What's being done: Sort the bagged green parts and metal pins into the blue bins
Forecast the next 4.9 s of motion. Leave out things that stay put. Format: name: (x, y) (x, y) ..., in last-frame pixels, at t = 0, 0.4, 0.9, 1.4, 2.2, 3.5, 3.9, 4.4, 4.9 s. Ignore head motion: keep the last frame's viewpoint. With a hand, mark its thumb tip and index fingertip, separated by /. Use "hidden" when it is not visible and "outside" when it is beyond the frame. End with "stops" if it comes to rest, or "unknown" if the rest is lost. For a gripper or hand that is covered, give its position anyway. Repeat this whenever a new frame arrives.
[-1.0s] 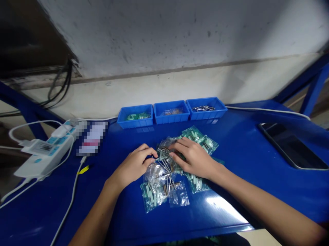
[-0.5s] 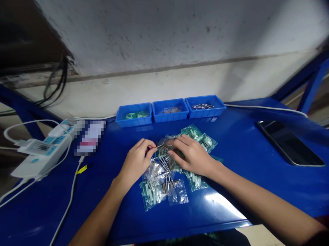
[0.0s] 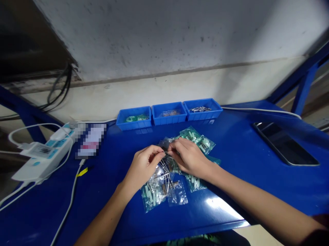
metal pin: (166, 152) (166, 151) (211, 97) hidden hidden hidden hidden hidden hidden
metal pin: hidden hidden hidden (163, 151) (182, 124) hidden hidden hidden hidden
metal pin: hidden hidden hidden hidden hidden (165, 151) (166, 152) (231, 90) hidden
left hand: (162, 154)/(163, 153) (160, 153)/(162, 151) (156, 159)/(157, 161) (158, 152)/(160, 153) (164, 156)/(168, 153) (161, 153)/(165, 151) (161, 153)/(164, 155) (160, 163)/(159, 164) (155, 161)/(155, 166)
right hand: (171, 151)/(170, 153) (170, 150)/(171, 151) (213, 108)/(211, 107) (168, 154)/(166, 152) (188, 128)/(188, 129) (170, 151)/(174, 159) (170, 153)/(168, 150) (234, 100)/(235, 92) (174, 142)/(170, 137)

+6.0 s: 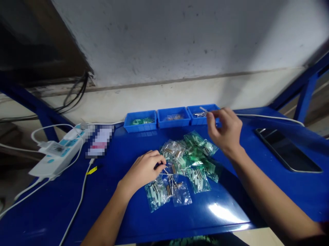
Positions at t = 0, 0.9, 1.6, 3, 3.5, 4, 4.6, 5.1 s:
metal pin: hidden (162, 168) (167, 154) hidden hidden hidden hidden hidden
green bag of parts: hidden hidden hidden (158, 152) (160, 151) (156, 146) (173, 145) (172, 145)
left hand: (164, 164)/(165, 166) (157, 162)/(159, 166) (162, 154)/(165, 155) (158, 155)/(158, 146) (160, 157)/(160, 144) (153, 148)/(156, 143) (165, 156)/(170, 152) (160, 152)/(164, 150)
right hand: (206, 119)/(205, 119) (170, 159)/(168, 155) (173, 154)/(171, 155) (199, 189)/(188, 182) unknown

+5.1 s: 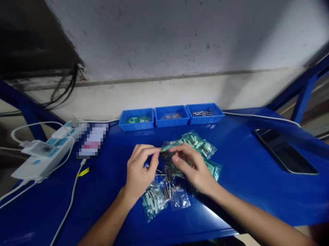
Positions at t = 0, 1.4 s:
green bag of parts: (170, 146) (158, 89)
left hand: (158, 153)/(162, 151) (150, 180)/(152, 163)
right hand: (175, 155)/(171, 155) (167, 106)/(161, 98)

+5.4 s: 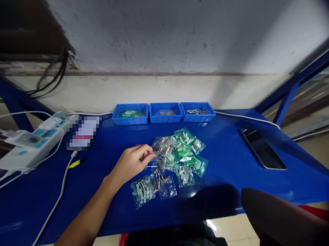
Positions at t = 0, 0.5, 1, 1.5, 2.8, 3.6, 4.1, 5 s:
clear bag of metal parts: (153, 154) (153, 154) (146, 145) (161, 146) (188, 100) hidden hidden hidden
clear bag of metal parts: hidden hidden hidden hidden (142, 155) (160, 145) (159, 143) (153, 147)
left hand: (154, 155)/(151, 158) (154, 154)/(152, 156) (145, 146)/(145, 145) (158, 159)/(162, 154) (145, 158)/(142, 150) (153, 156)/(161, 148) (148, 144)/(154, 149) (150, 147)/(154, 151)

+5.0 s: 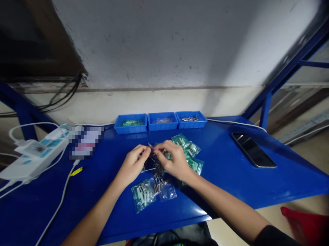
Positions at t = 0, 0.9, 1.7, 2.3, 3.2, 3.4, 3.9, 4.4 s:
black smartphone: (253, 150) (253, 150) (246, 143) (237, 134) stops
clear bag of metal parts: (152, 148) (147, 164) (148, 162) (154, 147) (159, 146) (160, 151) (156, 156) (159, 144)
left hand: (150, 149)/(153, 153) (146, 161)/(145, 158) (145, 154)/(146, 154) (145, 149)/(147, 148) (152, 151)/(154, 152) (151, 154)/(156, 155) (153, 151)/(156, 159) (148, 151)/(151, 146)
right hand: (158, 149)/(155, 151) (223, 139)/(231, 134) (238, 143)/(261, 130) (158, 141)/(155, 143) (165, 156)/(159, 153) (160, 158)/(156, 150) (159, 162)/(154, 160) (170, 140)/(169, 141)

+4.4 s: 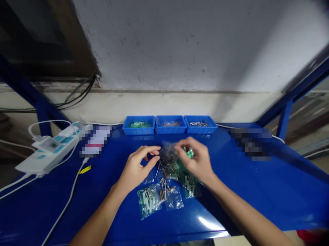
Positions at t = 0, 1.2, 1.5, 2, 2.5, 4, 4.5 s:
clear bag of metal parts: (150, 177) (157, 156) (158, 158) (157, 155) (156, 148) (162, 154) (160, 155)
left hand: (156, 156)/(159, 151) (157, 156)/(154, 148) (162, 165)/(157, 163) (160, 158)/(154, 159) (157, 153)/(157, 155) (155, 151)/(162, 156) (156, 154)/(157, 153)
right hand: (180, 147)/(179, 148) (159, 160)/(159, 160) (162, 157)/(160, 158) (162, 157)/(161, 160) (163, 155)/(161, 154) (168, 156)/(167, 154) (165, 157)/(163, 151)

